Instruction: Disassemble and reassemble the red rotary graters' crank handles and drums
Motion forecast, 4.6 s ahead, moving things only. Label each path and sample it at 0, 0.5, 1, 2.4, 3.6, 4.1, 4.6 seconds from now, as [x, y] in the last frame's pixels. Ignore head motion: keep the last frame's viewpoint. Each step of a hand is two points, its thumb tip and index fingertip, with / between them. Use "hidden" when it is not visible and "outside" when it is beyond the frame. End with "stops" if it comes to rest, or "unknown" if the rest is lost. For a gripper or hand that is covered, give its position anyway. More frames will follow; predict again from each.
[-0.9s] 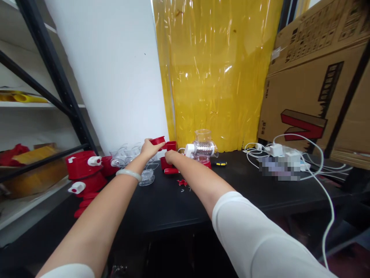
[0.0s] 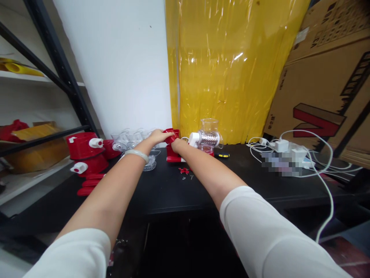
left hand: [174, 135]/[167, 137] [176, 140]/[170, 137] [173, 142]/[168, 141] [174, 139]/[173, 138] [168, 143]/[169, 134] [188, 138]/[184, 132] [198, 132]/[194, 136]

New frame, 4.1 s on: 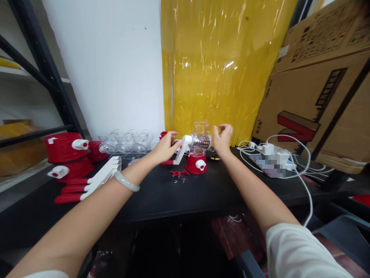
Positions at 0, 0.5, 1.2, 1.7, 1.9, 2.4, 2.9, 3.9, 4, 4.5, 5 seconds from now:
white crank handle with red grip: [180, 154] [188, 150] [185, 156] stops
red grater base with white knob: [197, 164] [197, 164] [205, 164] [205, 164] [204, 164] [208, 163] [208, 164] [207, 164] stops
left hand: [181, 141]/[178, 135] [191, 136]/[187, 140] [189, 135]/[186, 141] stops
right hand: [216, 127]/[218, 127] [208, 134]/[209, 141] [203, 144]/[202, 142] stops

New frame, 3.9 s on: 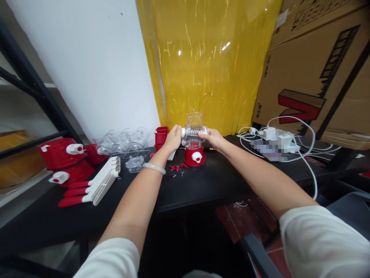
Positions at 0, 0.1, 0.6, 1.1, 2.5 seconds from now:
white crank handle with red grip: [174, 151] [175, 152] [174, 151] [175, 151] [170, 139]
metal grater drum: [196, 132] [196, 132] [195, 132] [195, 132] [205, 127]
clear grater housing: [195, 129] [195, 129] [194, 129] [194, 128] [205, 125]
left hand: [180, 127]/[181, 133] [179, 127]/[180, 133] [178, 127]/[179, 134] [178, 127]/[179, 134] [167, 111]/[171, 121]
right hand: [196, 135]/[197, 133] [196, 135]/[197, 134] [195, 135]/[196, 133] [195, 135]/[197, 133] [208, 130]/[210, 130]

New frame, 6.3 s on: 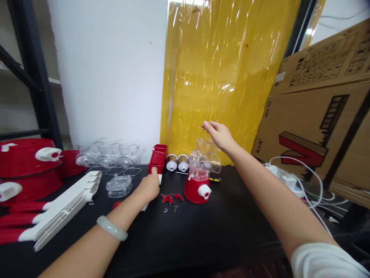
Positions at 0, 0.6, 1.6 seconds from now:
left hand: [154, 183]/[157, 176] [197, 194]/[190, 177] [196, 192]/[193, 180]
right hand: [203, 122]/[201, 129] [196, 139]/[199, 139] [195, 144]/[194, 135]

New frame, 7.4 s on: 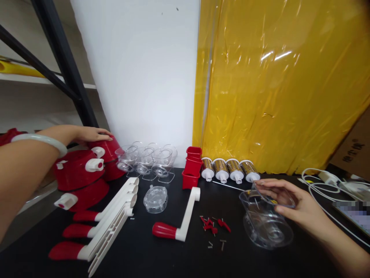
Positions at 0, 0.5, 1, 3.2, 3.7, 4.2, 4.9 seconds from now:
white crank handle with red grip: [188, 215] [188, 215] [188, 215] [191, 218] [191, 215] [195, 214] [200, 214]
clear grater housing: [265, 215] [267, 218] [267, 220] [345, 218] [324, 212] [312, 199] [298, 188]
left hand: [114, 138]/[112, 137] [123, 138]/[114, 133] [111, 144]/[90, 132] [197, 212]/[192, 194] [194, 210]/[194, 190] [198, 211]/[201, 186] [202, 213]/[204, 185]
right hand: [272, 207]/[264, 186] [271, 207]/[263, 185] [271, 207]/[263, 186] [314, 168]/[346, 159] [299, 171]/[329, 165] [297, 170]/[301, 167] [287, 176]/[293, 166]

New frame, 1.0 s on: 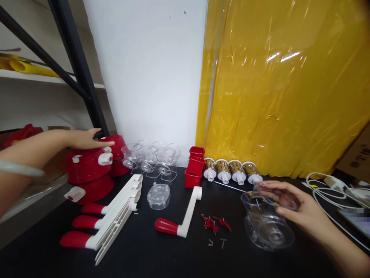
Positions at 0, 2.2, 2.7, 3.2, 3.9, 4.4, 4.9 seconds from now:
white crank handle with red grip: [190, 212] [192, 215] [193, 212] [196, 211] [201, 212] stops
clear grater housing: [267, 217] [347, 221] [326, 215] [315, 202] [301, 190] [298, 187] [301, 185]
left hand: [117, 141]/[99, 129] [199, 210]/[194, 193] [196, 208]/[196, 189] [200, 209]/[203, 185] [204, 211]/[206, 184] [203, 212]/[205, 183] [203, 211]/[202, 183]
right hand: [273, 208]/[265, 187] [318, 172]/[353, 163] [303, 174]/[335, 169] [301, 173]/[306, 170] [290, 178]/[297, 169] [280, 181]/[295, 171] [292, 183]/[298, 172]

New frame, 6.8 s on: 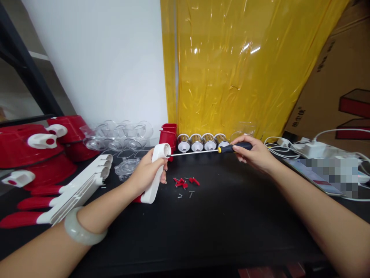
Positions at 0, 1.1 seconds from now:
right hand: [231, 148]/[232, 146] [234, 140]/[236, 149]

